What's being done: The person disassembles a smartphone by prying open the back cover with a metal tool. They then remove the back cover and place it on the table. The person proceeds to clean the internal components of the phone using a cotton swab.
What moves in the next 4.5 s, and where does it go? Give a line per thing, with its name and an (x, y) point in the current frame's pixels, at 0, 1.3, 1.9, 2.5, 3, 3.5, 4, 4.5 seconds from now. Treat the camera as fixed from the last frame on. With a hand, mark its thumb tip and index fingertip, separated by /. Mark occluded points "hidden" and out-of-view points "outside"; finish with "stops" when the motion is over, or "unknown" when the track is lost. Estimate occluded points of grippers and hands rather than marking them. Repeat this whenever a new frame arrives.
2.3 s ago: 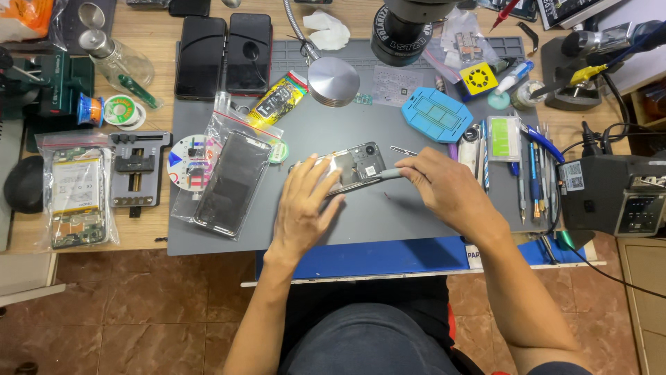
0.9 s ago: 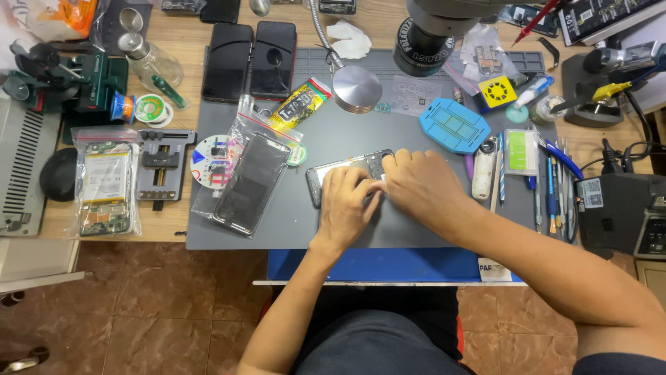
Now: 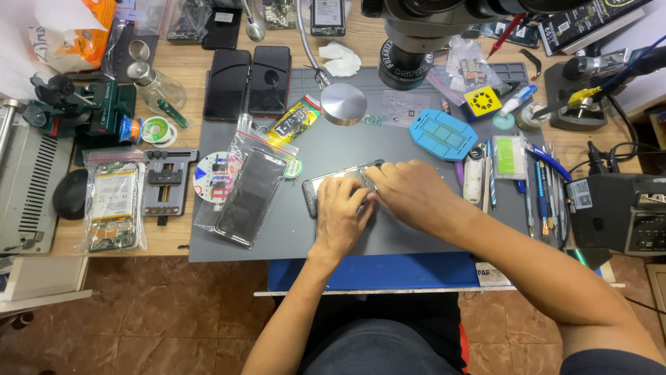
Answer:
grey precision screwdriver: (373, 182) (395, 179) (374, 169) (371, 170) (389, 174) (399, 169) (376, 166) (380, 159)
left hand: (374, 195)/(367, 197) (347, 183)/(346, 185) (347, 180)/(351, 173) (355, 187)/(356, 180) (359, 190)/(358, 180) (356, 187)/(352, 185) (349, 184)/(349, 182) (350, 185)/(349, 183)
right hand: (376, 196)/(382, 184) (388, 179)/(392, 176) (381, 193)/(389, 180) (383, 185)/(380, 178) (388, 180)/(391, 171) (393, 174)/(395, 167) (375, 170)/(393, 175) (377, 169)/(389, 166)

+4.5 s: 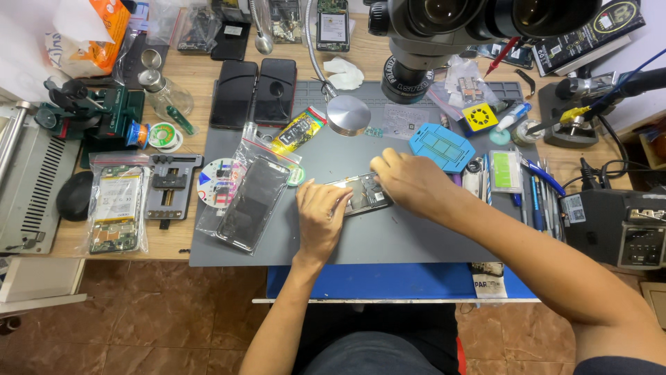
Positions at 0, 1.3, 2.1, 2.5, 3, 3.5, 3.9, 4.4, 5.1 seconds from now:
grey precision screwdriver: (381, 170) (386, 185) (386, 176) (363, 167) (365, 168) (370, 165) (390, 168) (394, 167) (375, 160)
right hand: (377, 179)/(389, 177) (380, 188)/(378, 181) (382, 181)/(383, 172) (363, 181)/(366, 174) (367, 179)/(365, 170) (366, 184)/(377, 163) (383, 173)/(383, 168) (386, 173)/(385, 166) (371, 177)/(376, 164)

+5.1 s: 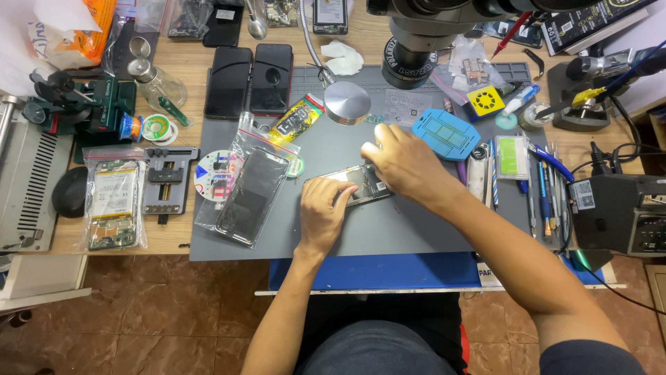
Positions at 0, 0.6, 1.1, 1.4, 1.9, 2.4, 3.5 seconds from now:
grey precision screwdriver: (376, 149) (368, 144) (370, 144) (382, 148) (398, 162) (403, 152) (381, 147)
right hand: (372, 167)/(378, 153) (366, 160)/(364, 150) (367, 163)/(363, 149) (379, 154)/(378, 146) (394, 162)/(390, 159) (395, 153)/(397, 152) (381, 152)/(387, 141)

